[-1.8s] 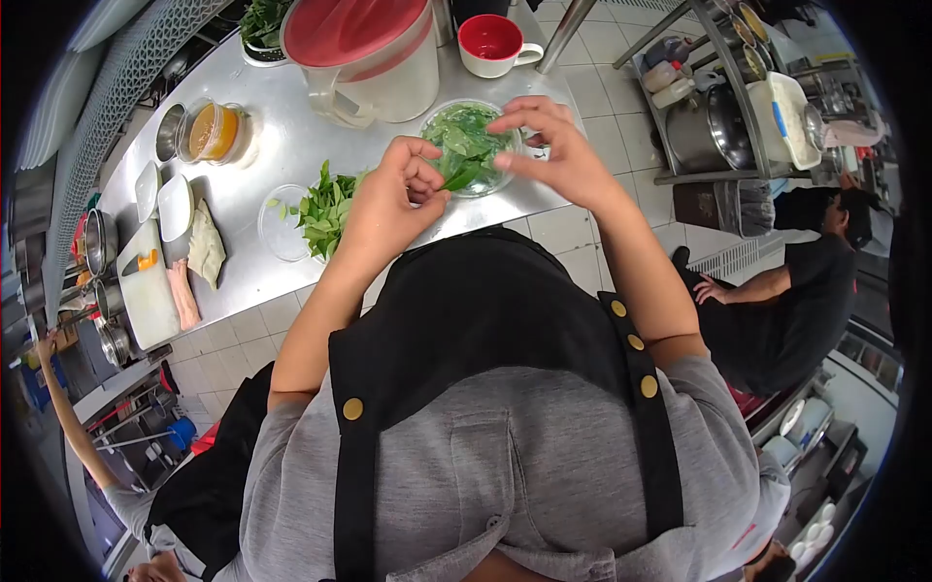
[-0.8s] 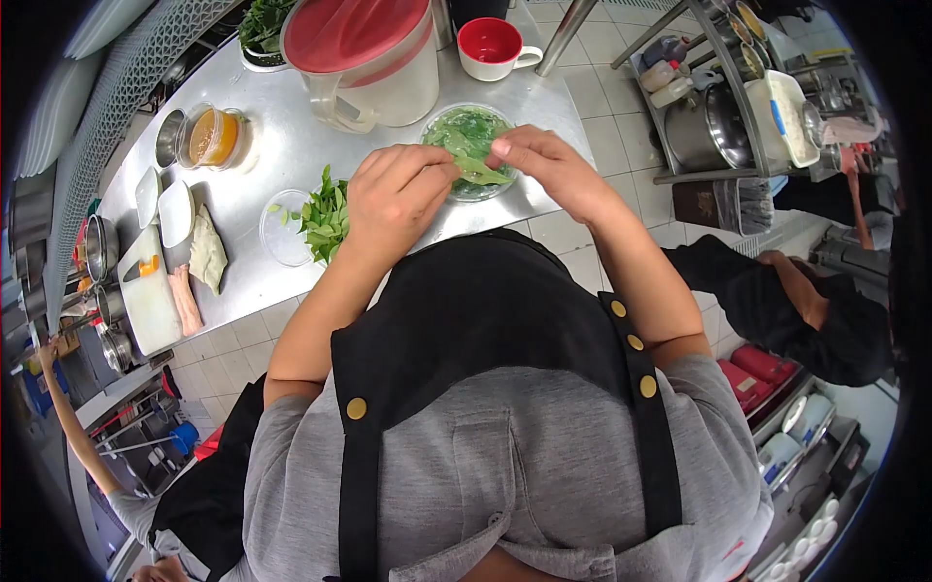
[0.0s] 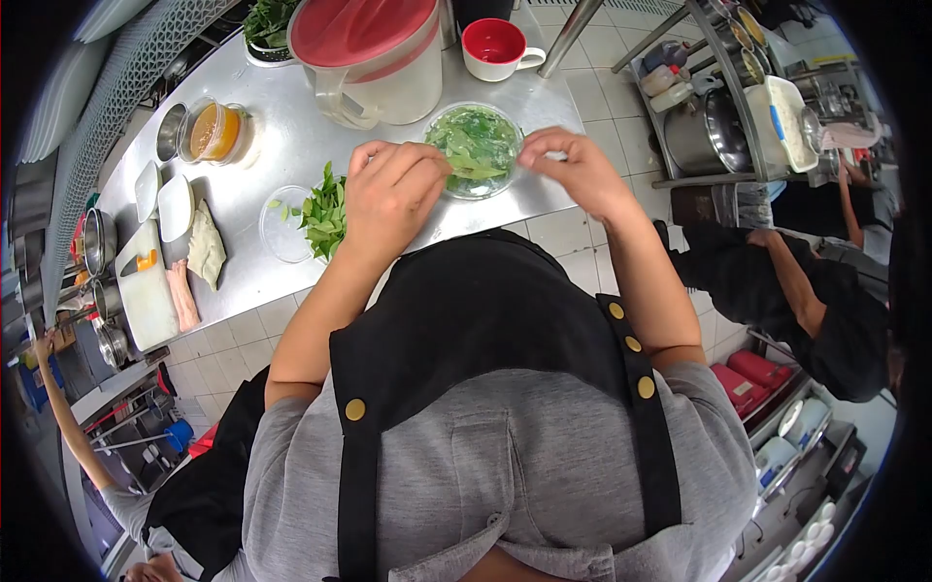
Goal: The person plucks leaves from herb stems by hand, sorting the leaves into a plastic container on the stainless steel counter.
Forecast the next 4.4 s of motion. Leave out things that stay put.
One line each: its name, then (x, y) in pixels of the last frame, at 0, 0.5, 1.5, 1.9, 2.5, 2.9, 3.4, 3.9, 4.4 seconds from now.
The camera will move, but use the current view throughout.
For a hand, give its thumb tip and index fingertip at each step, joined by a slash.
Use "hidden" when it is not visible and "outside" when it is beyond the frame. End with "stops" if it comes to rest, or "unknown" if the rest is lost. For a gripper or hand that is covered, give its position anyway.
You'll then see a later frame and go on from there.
large green herb leaf: (469, 169) (439, 178) hidden hidden hidden hidden hidden hidden hidden
left hand: (437, 174)/(442, 170) (405, 185)/(409, 182) (282, 210)/(283, 201) (321, 322)/(314, 304) (349, 258)/(352, 255) (321, 246)/(318, 240) (320, 234)/(314, 211) (328, 212)/(325, 189) (298, 227)/(285, 208)
right hand: (523, 169)/(514, 165) (575, 166)/(550, 144) (433, 247)/(470, 240) (244, 414)/(245, 419) (427, 393)/(455, 374) (384, 248)/(373, 229) (345, 219)/(347, 217) (361, 208)/(365, 205) (361, 206)/(347, 195)

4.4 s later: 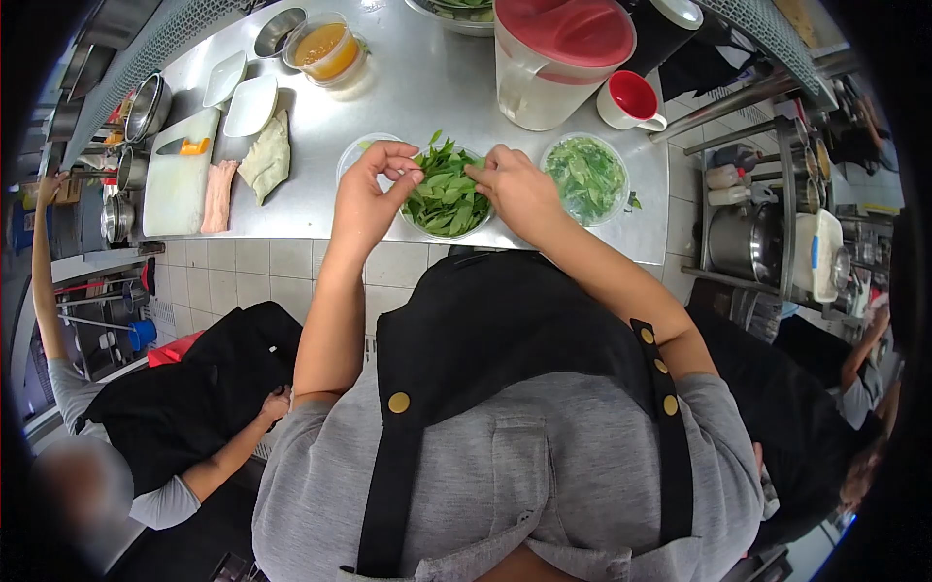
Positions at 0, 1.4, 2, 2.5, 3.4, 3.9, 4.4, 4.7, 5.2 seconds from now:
left hand: (418, 177)/(413, 152) (478, 177)/(476, 157) (428, 190)/(423, 162) (436, 189)/(439, 159) (422, 182)/(429, 173) (421, 187)/(426, 172) (437, 186)/(434, 163) (427, 170)/(423, 155) (416, 174)/(411, 153)
right hand: (479, 186)/(470, 170) (641, 206)/(658, 188) (498, 218)/(494, 201) (495, 211)/(496, 202) (481, 177)/(478, 172) (466, 173)/(463, 163) (468, 172)/(466, 166) (470, 169)/(470, 162) (453, 166)/(445, 161)

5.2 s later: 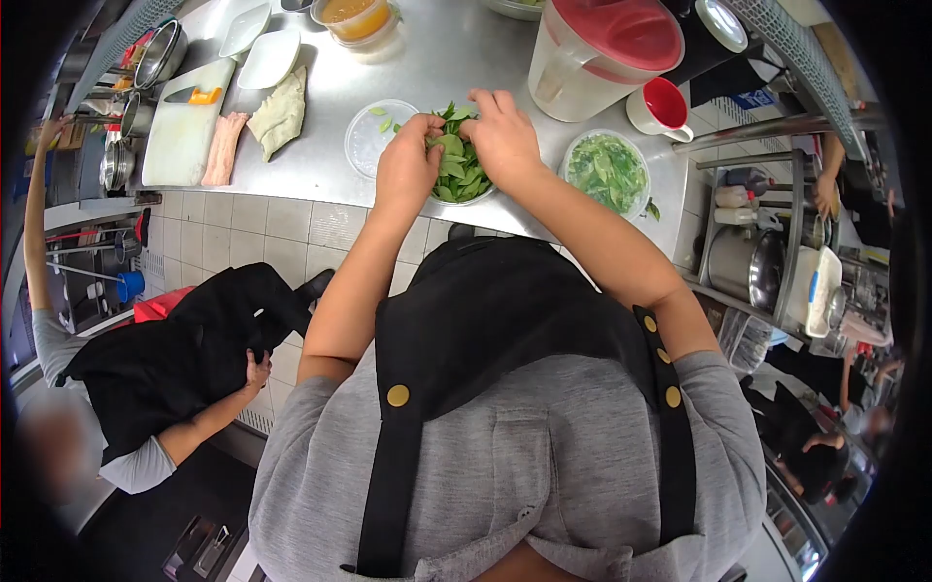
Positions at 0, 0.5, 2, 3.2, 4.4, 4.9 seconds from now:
small dark herb leaf: hidden hidden (500, 134) (649, 203) hidden hidden
left hand: (438, 146)/(436, 123) (446, 157)/(436, 122) (434, 154)/(439, 136) (407, 146)/(403, 137) (457, 164)/(459, 138) (520, 172)/(525, 128)
right hand: (477, 143)/(470, 137) (491, 144)/(488, 138) (515, 131)/(507, 129) (660, 210)/(659, 195) (479, 165)/(484, 161) (618, 168)/(622, 163)

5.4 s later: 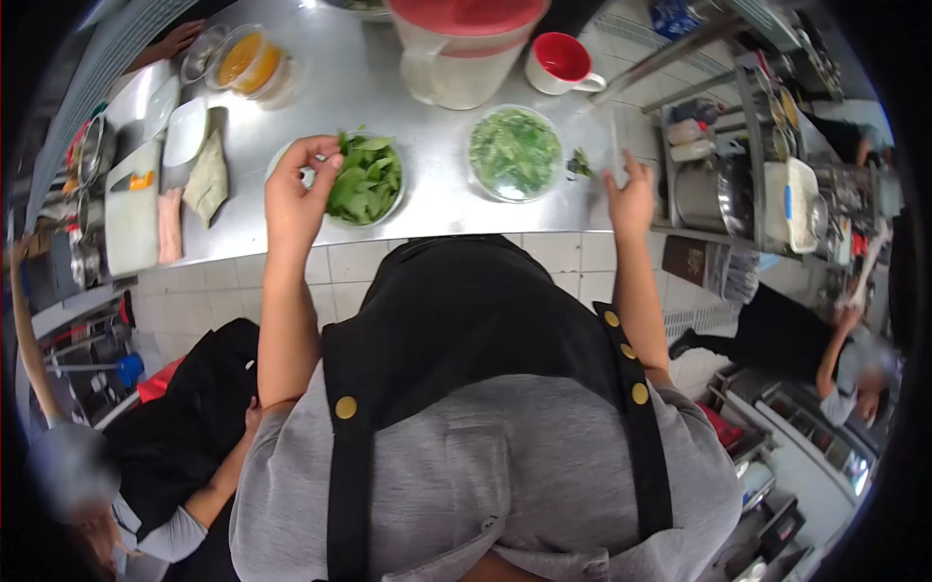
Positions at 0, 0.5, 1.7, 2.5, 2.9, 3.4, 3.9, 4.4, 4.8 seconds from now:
left hand: (339, 161)/(335, 145) (366, 195)/(372, 180) (358, 179)/(356, 167) (375, 194)/(366, 183) (370, 186)/(360, 174) (367, 182)/(358, 150) (345, 178)/(321, 137) (333, 173)/(318, 156) (321, 177)/(321, 166)
right hand: (607, 172)/(620, 153) (414, 198)/(402, 193) (407, 186)/(403, 180) (401, 185)/(404, 179) (398, 185)/(402, 179) (401, 185)/(405, 178) (382, 164)/(383, 149) (370, 148)/(372, 141) (384, 151)/(385, 144)

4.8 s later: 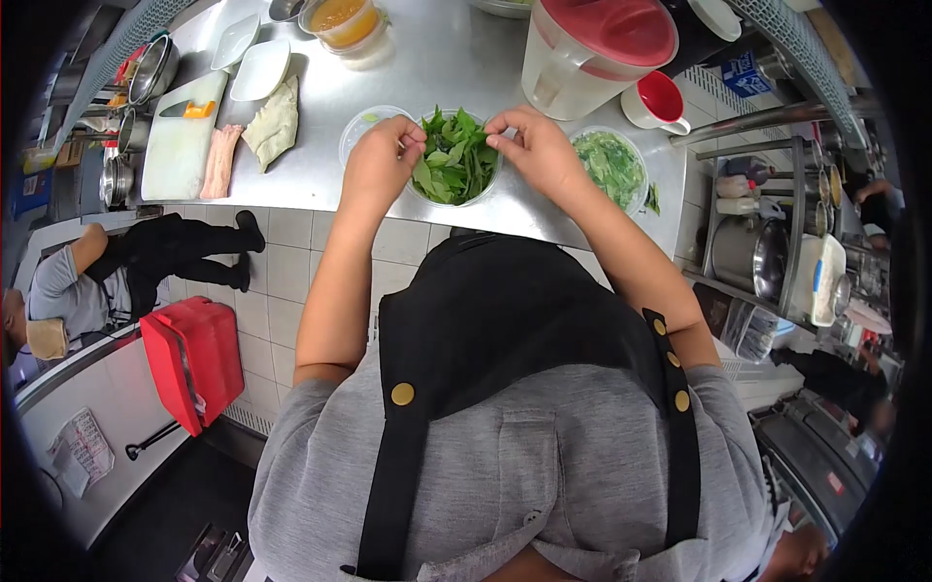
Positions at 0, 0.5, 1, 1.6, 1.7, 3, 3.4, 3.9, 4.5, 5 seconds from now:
dark green herb leaf: hidden hidden hidden (502, 141) (514, 147) (487, 158) (458, 150) (462, 125) (680, 185) (648, 194)
left hand: (418, 148)/(421, 137) (427, 137)/(424, 129) (426, 127)/(428, 122) (416, 119)/(418, 117) (418, 117)/(420, 115) (419, 130)/(431, 119) (403, 122)/(412, 106) (432, 124)/(445, 101) (428, 140)/(436, 115) (427, 130)/(432, 114)
right hand: (492, 140)/(493, 133) (465, 146)/(471, 128) (453, 124)/(456, 111) (517, 152)/(517, 141) (531, 157)/(532, 147) (510, 157)/(508, 142) (475, 145)/(473, 133) (468, 138)/(473, 129) (679, 195)/(686, 193) (657, 202)/(663, 197)

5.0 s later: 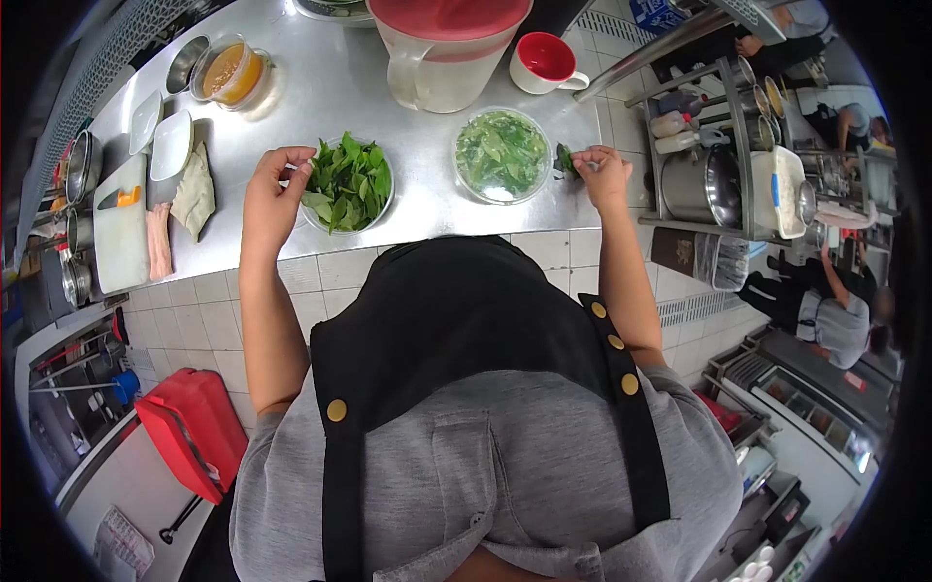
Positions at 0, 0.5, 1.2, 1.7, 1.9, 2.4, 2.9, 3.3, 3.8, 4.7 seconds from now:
dark wilted herb sprig: hidden hidden hidden (272, 151) (277, 148) (285, 137) (274, 139) (281, 132) (249, 136) (596, 175)
left hand: (309, 170)/(311, 152) (332, 173)/(323, 176) (308, 164)/(311, 162) (254, 156)/(265, 151) (258, 154)/(270, 147) (267, 147)/(281, 143) (256, 144)/(269, 140) (260, 136)/(273, 133) (230, 146)/(240, 135) (591, 173)/(601, 167)
right hand: (574, 164)/(579, 157) (433, 168)/(430, 155) (347, 181)/(354, 163) (360, 178)/(350, 142) (331, 183)/(327, 141) (317, 190)/(343, 162) (316, 194)/(340, 143) (310, 179)/(327, 149) (340, 174)/(347, 173) (361, 221)/(358, 194)

